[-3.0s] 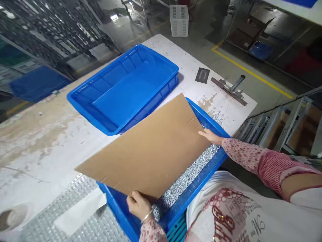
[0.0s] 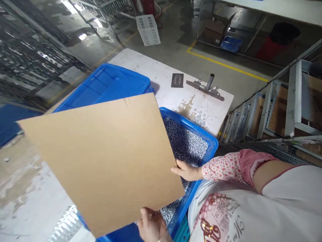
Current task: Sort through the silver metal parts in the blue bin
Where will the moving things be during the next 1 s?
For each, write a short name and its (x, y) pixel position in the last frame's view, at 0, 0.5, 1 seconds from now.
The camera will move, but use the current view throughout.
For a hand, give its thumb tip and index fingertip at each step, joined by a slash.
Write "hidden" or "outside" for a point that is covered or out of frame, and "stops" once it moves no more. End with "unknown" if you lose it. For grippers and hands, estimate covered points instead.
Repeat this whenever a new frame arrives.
brown cardboard sheet: (111, 161) (140, 177) (150, 172)
left hand: (140, 212)/(145, 208) (119, 233)/(117, 233) (126, 212)/(123, 211)
right hand: (171, 166)/(168, 161) (183, 114)/(172, 122) (182, 140)/(178, 129)

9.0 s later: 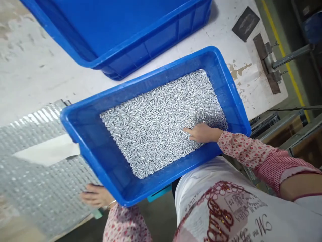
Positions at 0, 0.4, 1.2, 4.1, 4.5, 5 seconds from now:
left hand: (95, 184)/(89, 185) (97, 186)/(87, 186) (105, 183)/(85, 185) (97, 187)/(88, 185) (108, 179)/(89, 186) (110, 179)/(90, 185)
right hand: (190, 137)/(184, 130) (179, 149)/(173, 141) (162, 138)/(162, 138) (240, 93)/(239, 100) (184, 147)/(184, 147) (169, 159)/(172, 157)

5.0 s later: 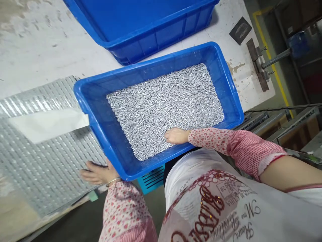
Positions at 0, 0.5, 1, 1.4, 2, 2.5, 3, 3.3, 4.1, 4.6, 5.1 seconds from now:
left hand: (110, 157)/(90, 163) (113, 160)/(99, 159) (170, 150)/(168, 147) (171, 149)/(169, 146) (169, 146)/(168, 145) (172, 147)/(170, 146) (173, 146)/(171, 146) (172, 146)/(171, 147) (171, 146)/(171, 146) (174, 145)/(172, 144) (176, 146)/(174, 144)
right hand: (169, 142)/(171, 141) (166, 144)/(167, 145) (174, 146)/(173, 147) (175, 145)/(173, 148) (174, 145)/(175, 144) (175, 145)/(175, 146) (176, 144)/(175, 146) (176, 146)/(177, 146) (175, 147)/(174, 145) stops

